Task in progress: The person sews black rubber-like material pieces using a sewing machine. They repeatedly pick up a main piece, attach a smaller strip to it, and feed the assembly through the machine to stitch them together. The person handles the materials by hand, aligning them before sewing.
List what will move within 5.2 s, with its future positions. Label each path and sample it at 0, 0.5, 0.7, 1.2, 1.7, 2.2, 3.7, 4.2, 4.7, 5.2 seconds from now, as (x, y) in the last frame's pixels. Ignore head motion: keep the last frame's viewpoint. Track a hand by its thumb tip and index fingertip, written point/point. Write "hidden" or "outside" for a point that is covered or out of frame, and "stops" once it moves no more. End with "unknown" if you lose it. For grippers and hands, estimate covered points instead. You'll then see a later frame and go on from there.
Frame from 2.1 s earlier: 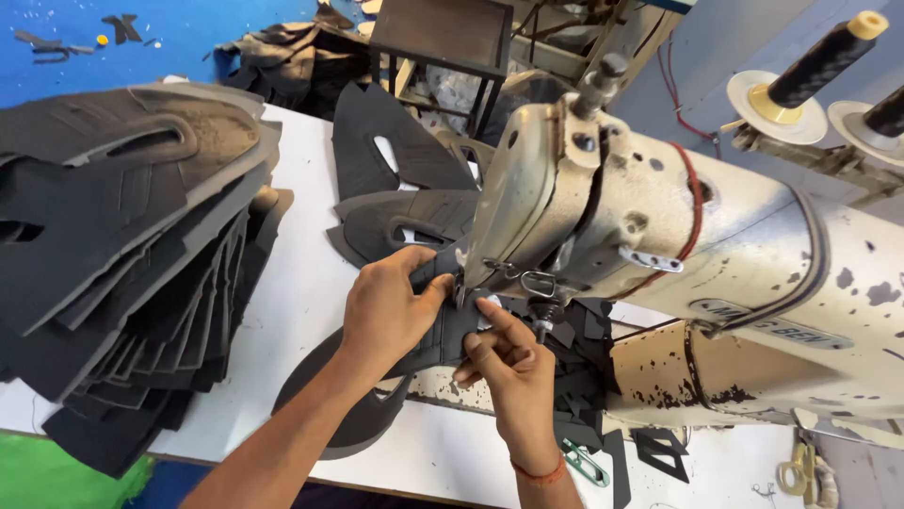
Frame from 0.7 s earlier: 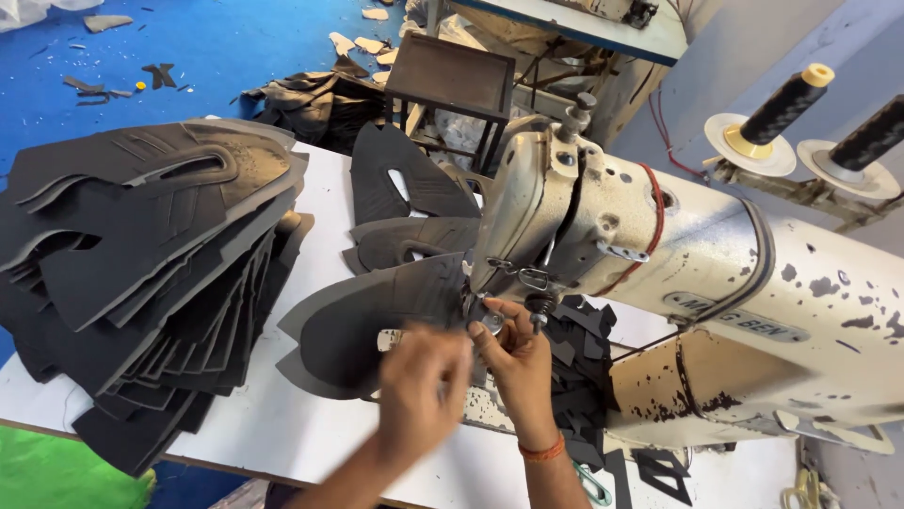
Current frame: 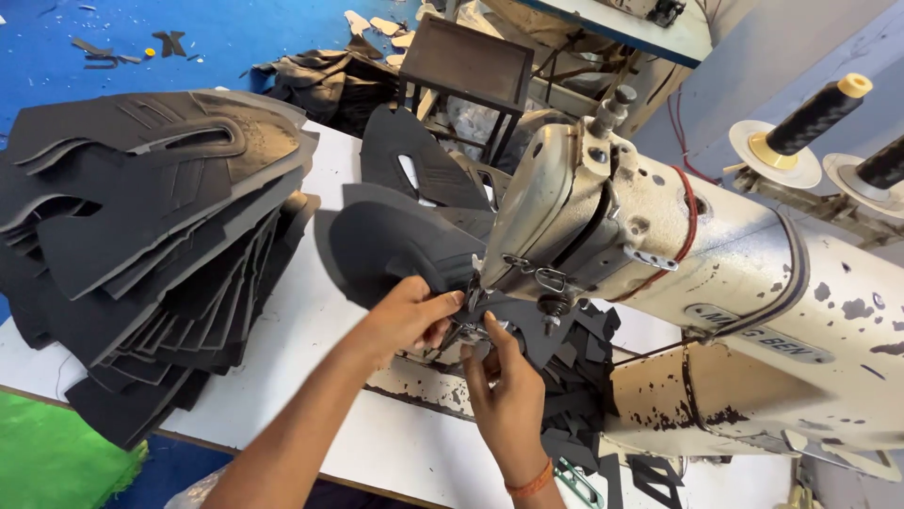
black rubber shoe upper: (417, 262) (442, 234) (436, 226) (437, 228) (432, 235) (417, 237) (437, 241) stops
black rubber shoe upper: (169, 163) (169, 163) (169, 163) (169, 163) (169, 163) (169, 163) (398, 344) (464, 446) (419, 423) (422, 444)
left hand: (459, 291)/(443, 327) (472, 279)/(471, 302) (471, 265)/(464, 303) (475, 265)/(464, 300) (473, 271)/(474, 302) (394, 279)/(379, 275) (412, 444)/(436, 413) (404, 490)/(390, 471) (353, 466)/(343, 448) (396, 471)/(396, 444)
right hand: (468, 347)/(490, 314) (534, 343)/(540, 323) (510, 322)/(504, 294) (765, 381)/(753, 374) (760, 419)/(800, 421) (721, 433)/(721, 441) (468, 435)/(488, 393) (546, 453)/(556, 419) (528, 415)/(519, 397) (588, 312)/(597, 313)

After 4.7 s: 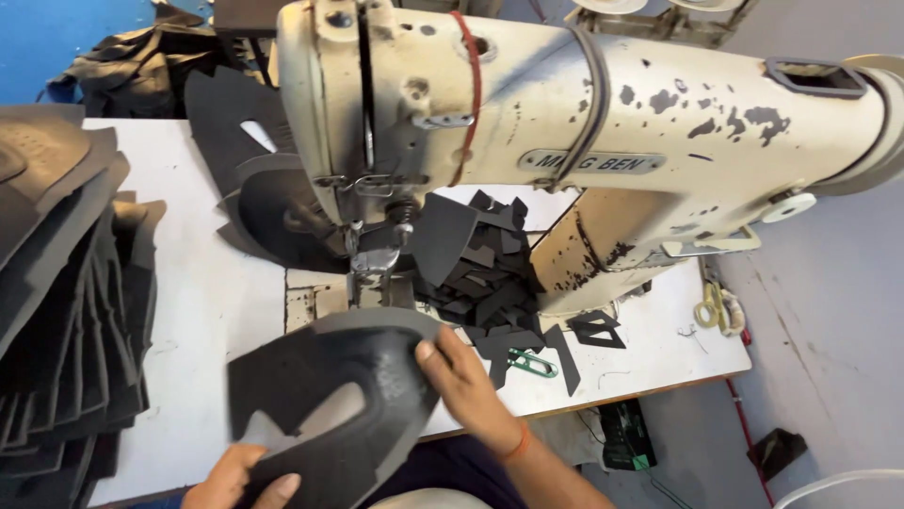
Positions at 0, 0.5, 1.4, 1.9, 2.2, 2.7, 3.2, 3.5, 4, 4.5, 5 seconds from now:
black rubber shoe upper: (339, 403) (356, 418) (377, 389) (390, 381) (420, 403) (422, 408) (422, 419) (423, 421) (428, 419) (419, 419) (420, 417)
small black rubber strip: hidden (465, 218) (534, 302) (397, 421) (387, 437) (397, 444) (402, 452) (401, 453) (399, 451) stops
left hand: (289, 473)/(274, 462) (328, 458)/(323, 433) (340, 412)/(342, 406) (369, 424)/(369, 400) (372, 434)/(375, 406) (378, 452)/(379, 433) (384, 450)/(391, 439) (381, 456)/(391, 444) (380, 453)/(383, 444) (380, 441)/(379, 428) (380, 450)/(384, 434)
right hand: (421, 349)/(410, 337) (468, 230)/(475, 227) (533, 312)/(527, 320) (395, 447)/(408, 397) (397, 435)/(397, 403) (418, 439)/(423, 418) (420, 441)/(417, 411) (429, 444)/(421, 419) (432, 446)/(422, 417) (410, 442)/(414, 419) (408, 447)/(410, 427)

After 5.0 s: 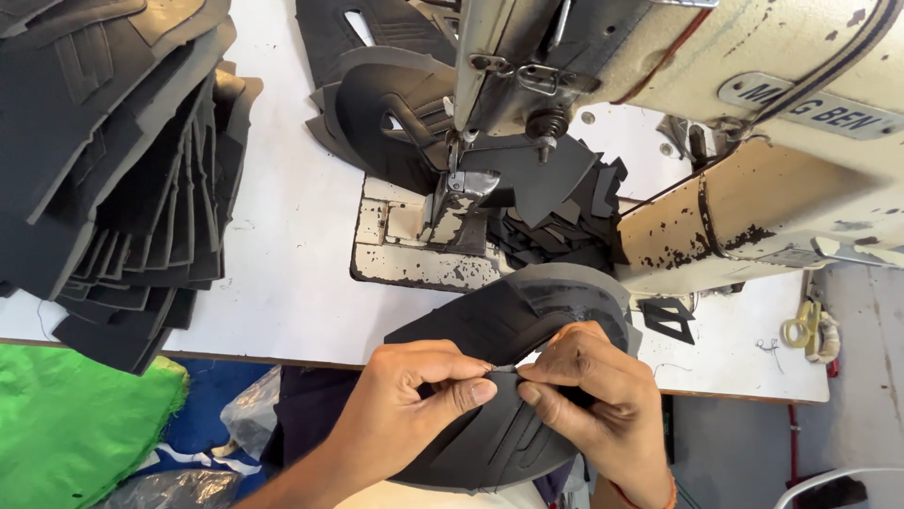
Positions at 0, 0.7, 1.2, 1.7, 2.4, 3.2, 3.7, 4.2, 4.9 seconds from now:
black rubber shoe upper: (395, 120) (395, 120) (395, 120) (395, 120) (395, 120) (395, 120) (395, 120) (341, 119) (454, 92)
black rubber shoe upper: (516, 368) (527, 387) (549, 362) (464, 232) (464, 225) (469, 233) (480, 232) (471, 226) (461, 236)
small black rubber strip: (503, 396) (512, 422) (532, 384) (445, 226) (448, 219) (453, 226) (452, 227) (449, 218) (444, 228)
left hand: (491, 391)/(492, 374) (492, 417)/(497, 417) (521, 388)/(525, 373) (450, 197)/(446, 199) (450, 187)/(448, 187) (451, 190)/(449, 195) (454, 189)/(453, 188) (452, 184)/(451, 182) (449, 195)/(443, 196)
right hand: (518, 396)/(526, 377) (547, 422)/(534, 386) (551, 392)/(562, 368) (471, 204)/(466, 171) (476, 191)/(474, 160) (483, 192)/(484, 165) (752, 250)/(822, 257) (498, 151)/(460, 79) (599, 120)/(601, 115)

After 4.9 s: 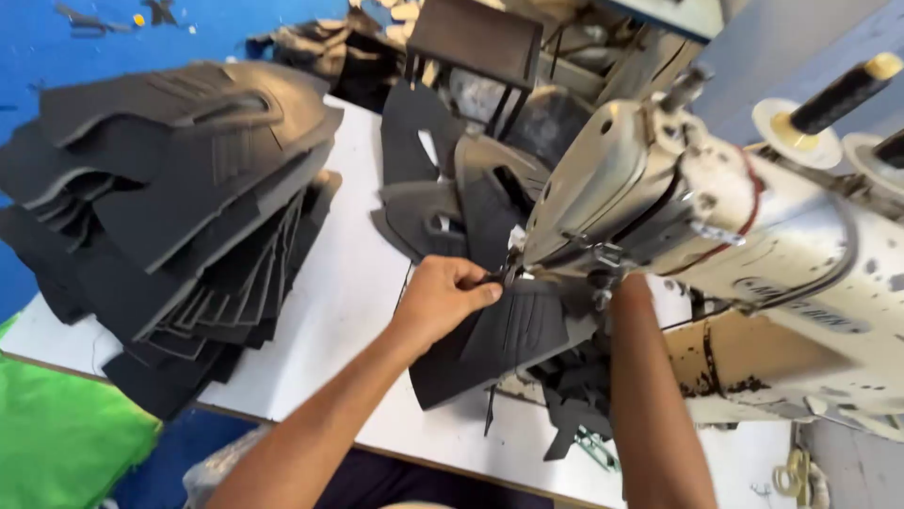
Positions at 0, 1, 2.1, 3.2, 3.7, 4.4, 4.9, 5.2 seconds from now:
black rubber shoe upper: (501, 191) (521, 164) stops
black rubber shoe upper: (501, 328) (515, 310) (503, 297) (493, 268) (495, 243) (496, 231) (460, 323) (486, 327)
small black rubber strip: (487, 318) (494, 305) (498, 278) (496, 240) (485, 247) (486, 231) (501, 290) (510, 292)
left hand: (497, 291)/(488, 289) (501, 281)/(489, 280) (498, 284)/(493, 272) (504, 259)/(503, 243) (509, 273)/(491, 259) (502, 256)/(498, 237) (532, 429)/(532, 437) (496, 288)/(478, 266)
right hand: (624, 231)/(626, 227) (498, 335)/(516, 314) (514, 307)/(524, 280) (525, 279)/(529, 261) (524, 328)/(537, 292) (515, 310)/(535, 274) (522, 319)/(527, 291) (522, 302)/(527, 279)

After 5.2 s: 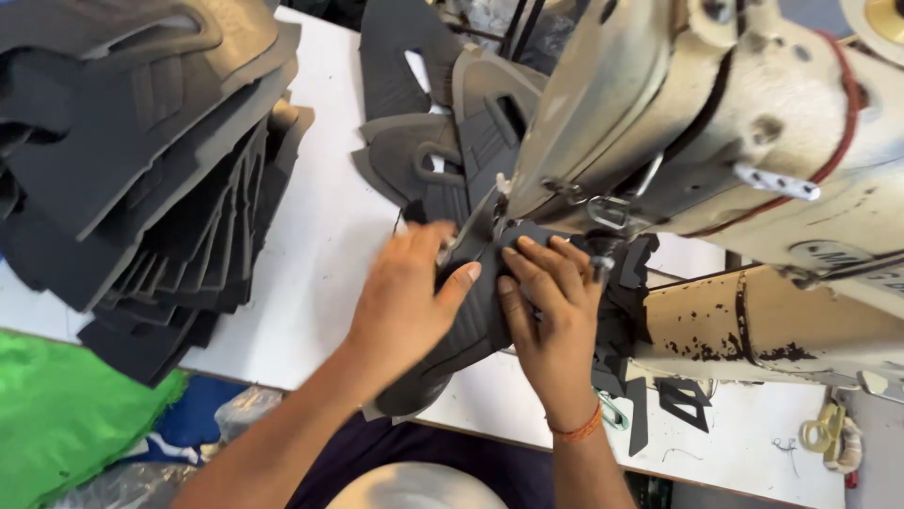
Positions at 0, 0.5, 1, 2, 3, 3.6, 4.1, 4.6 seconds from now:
black rubber shoe upper: (459, 311) (435, 291) (426, 297) (428, 285) (376, 268) (391, 249) (411, 197) (443, 161)
small black rubber strip: (487, 269) (482, 281) (476, 285) (484, 260) hidden hidden hidden hidden
left hand: (471, 264)/(450, 238) (476, 249)/(464, 254) (473, 247)/(463, 252) (485, 225)/(483, 221) (494, 200)/(488, 176) (481, 259)/(481, 279) (474, 229)/(473, 246) (485, 212)/(482, 225)
right hand: (503, 280)/(508, 253) (501, 283)/(507, 252) (499, 284)/(503, 253) (501, 281)/(495, 267) (504, 265)/(505, 249) (502, 273)/(504, 253) (540, 291)/(533, 257) (538, 298)/(520, 251)

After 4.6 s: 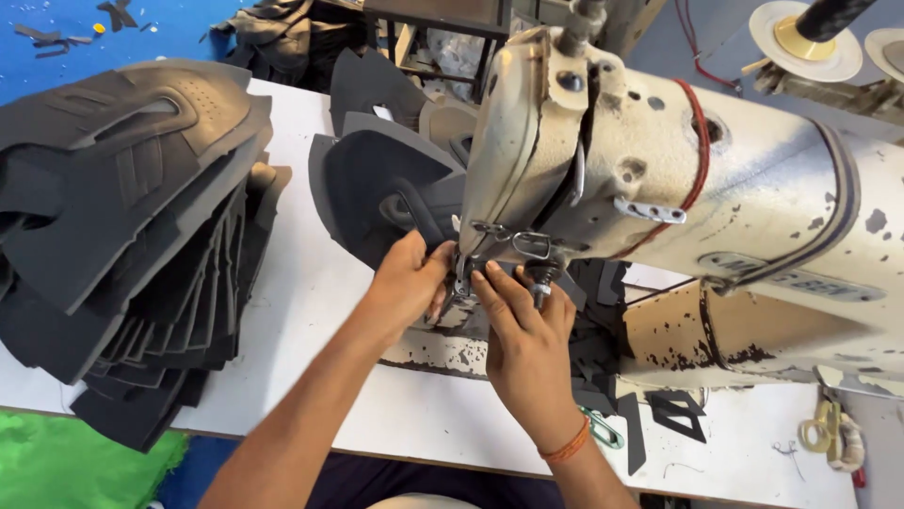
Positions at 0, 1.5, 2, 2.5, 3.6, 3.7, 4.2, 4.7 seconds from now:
black rubber shoe upper: (403, 201) (428, 182) (401, 206) stops
black rubber shoe upper: (127, 148) (127, 148) (22, 170) outside (430, 436) (449, 443) (453, 458) outside
small black rubber strip: hidden hidden hidden hidden (573, 370) (576, 363) (468, 462) (481, 498)
left hand: (452, 244)/(452, 256) (395, 219)/(385, 194) (239, 219)/(211, 195) outside (379, 458)/(377, 431) (393, 458)/(393, 427) (441, 450)/(444, 432) (459, 490)/(469, 462)

